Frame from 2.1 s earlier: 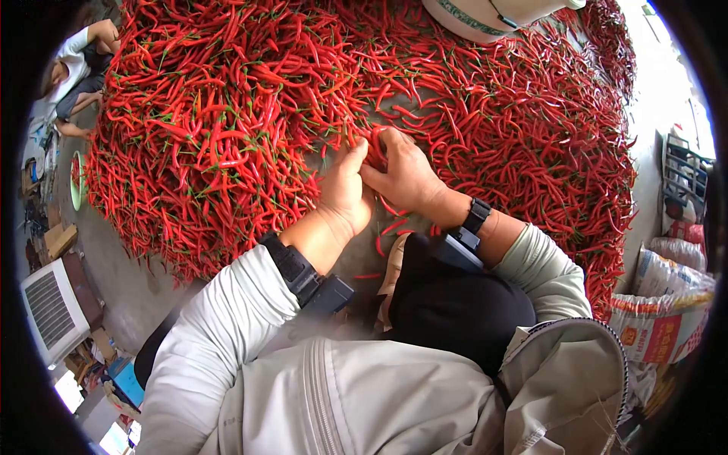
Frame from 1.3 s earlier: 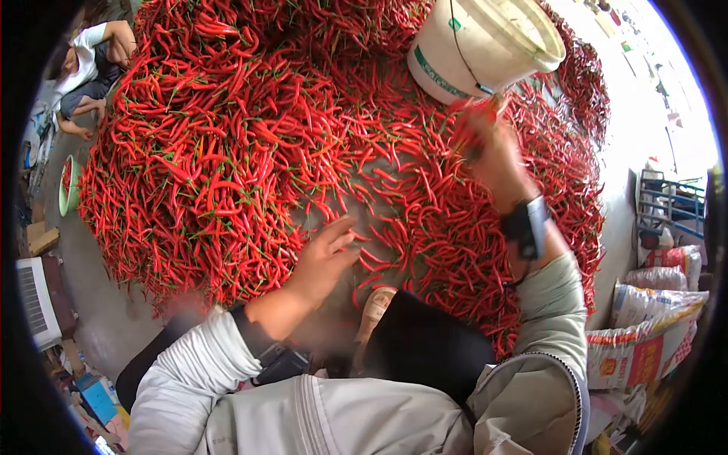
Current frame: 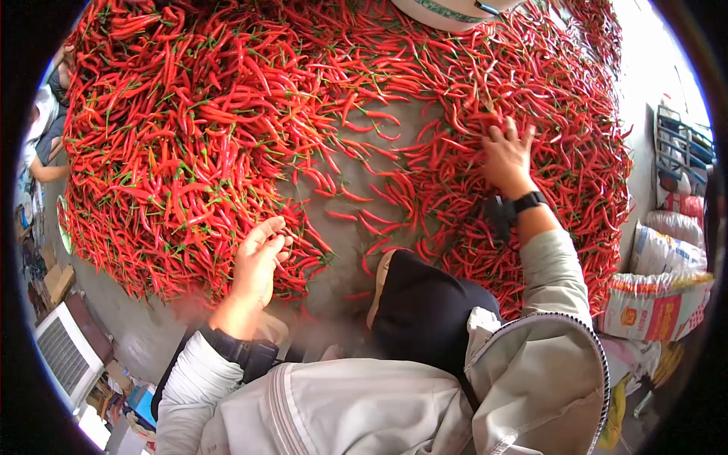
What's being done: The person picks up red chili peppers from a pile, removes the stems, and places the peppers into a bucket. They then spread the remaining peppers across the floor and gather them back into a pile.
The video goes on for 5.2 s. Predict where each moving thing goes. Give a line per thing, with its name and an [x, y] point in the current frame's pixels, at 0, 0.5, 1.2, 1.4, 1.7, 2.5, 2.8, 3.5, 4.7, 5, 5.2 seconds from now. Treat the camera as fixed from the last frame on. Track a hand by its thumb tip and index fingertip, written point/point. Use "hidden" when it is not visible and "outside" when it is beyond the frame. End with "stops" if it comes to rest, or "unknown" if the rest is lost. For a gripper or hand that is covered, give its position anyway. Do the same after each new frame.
loose red chili peppers: [495, 123] [454, 112] [513, 91] [525, 98] [387, 49] [392, 47] [403, 103] [418, 101] [363, 117] [349, 86] [421, 86]
left hand: [279, 239]/[281, 222] [280, 241]/[280, 223] [277, 240]/[277, 222] [277, 238]/[278, 220] [272, 239]/[272, 222] [270, 236]/[270, 219] [267, 236]/[268, 221] [277, 235]/[278, 219] [280, 234]/[279, 217] [266, 202]/[262, 181] [260, 194]/[255, 170]
right hand: [490, 161]/[487, 138] [427, 131]/[421, 111] [496, 106]/[507, 89] [508, 104]/[518, 86] [362, 73]/[355, 51] [385, 62]/[378, 41] [386, 121]/[381, 110] [400, 103]/[403, 103] [344, 79]/[331, 62] [341, 138]/[328, 117] [407, 123]/[407, 100]

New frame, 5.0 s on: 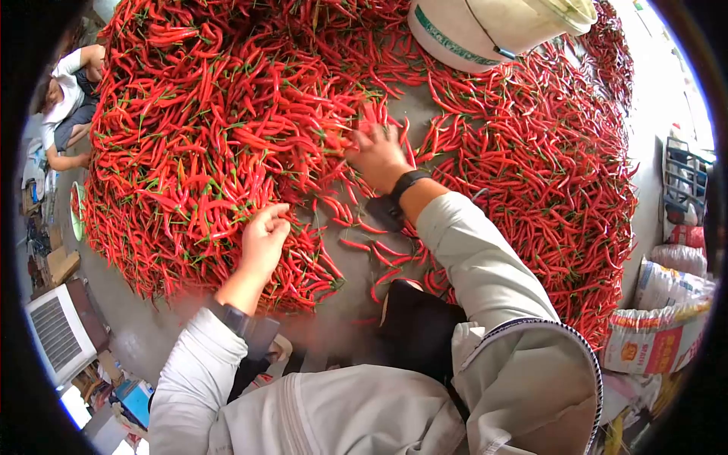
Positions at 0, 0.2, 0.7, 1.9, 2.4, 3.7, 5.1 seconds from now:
loose red chili peppers: [373, 123] [439, 127] [382, 189] [439, 242] [526, 250] [453, 128] [508, 147]
left hand: [288, 226]/[285, 206] [283, 218]/[280, 195] [224, 186]/[221, 162] [285, 264]/[290, 237] [287, 267]/[290, 241] [277, 266]/[278, 237] [288, 244]/[287, 219]
right hand: [362, 172]/[351, 150] [424, 162]/[426, 140] [374, 191]/[363, 170] [418, 265]/[412, 255] [524, 269]/[525, 265] [428, 157]/[424, 141] [531, 138]/[527, 129]

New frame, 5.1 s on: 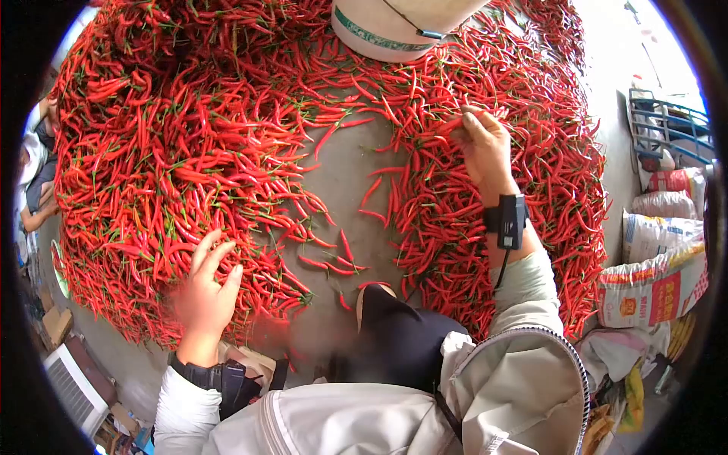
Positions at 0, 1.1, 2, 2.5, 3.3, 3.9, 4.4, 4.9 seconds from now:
loose red chili peppers: [444, 131] [288, 135] [307, 136] [307, 136] [391, 150] [346, 207] [248, 180] [371, 180]
green chili stem: hidden hidden [310, 114] [302, 133] hidden hidden hidden hidden
left hand: [236, 272]/[231, 248] [184, 235]/[163, 197] [184, 234]/[165, 197] stops
right hand: [467, 116]/[461, 108] [286, 156]/[274, 138] [317, 126]/[320, 124] [307, 143]/[300, 135] [388, 184]/[382, 173] [353, 234]/[345, 223] [254, 205]/[228, 198] [375, 200]/[366, 190]

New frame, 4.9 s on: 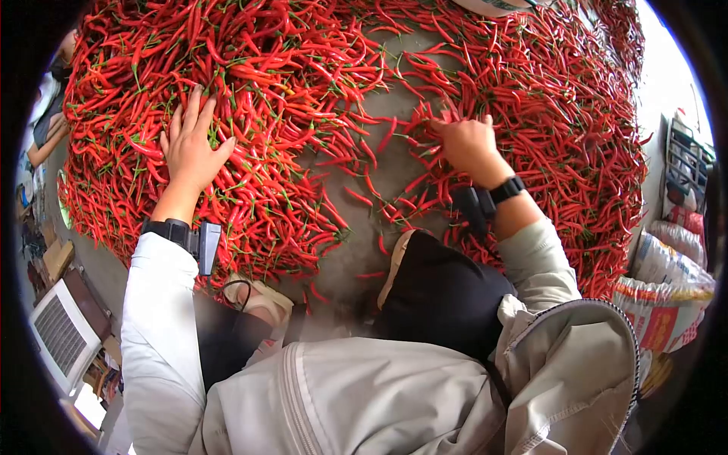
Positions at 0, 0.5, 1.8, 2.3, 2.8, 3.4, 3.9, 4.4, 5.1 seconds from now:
loose red chili peppers: [444, 119] [356, 55] [471, 169] [400, 204] [465, 133] [432, 66] [546, 61] [494, 151] [571, 124]
right hand: [448, 140]/[437, 129] [364, 87]/[342, 71] [475, 203]/[470, 195] [428, 227]/[420, 216] [459, 177]/[457, 166] [372, 114]/[370, 80] [509, 45]/[529, 43] [411, 159]/[424, 130] [544, 144]/[545, 128]

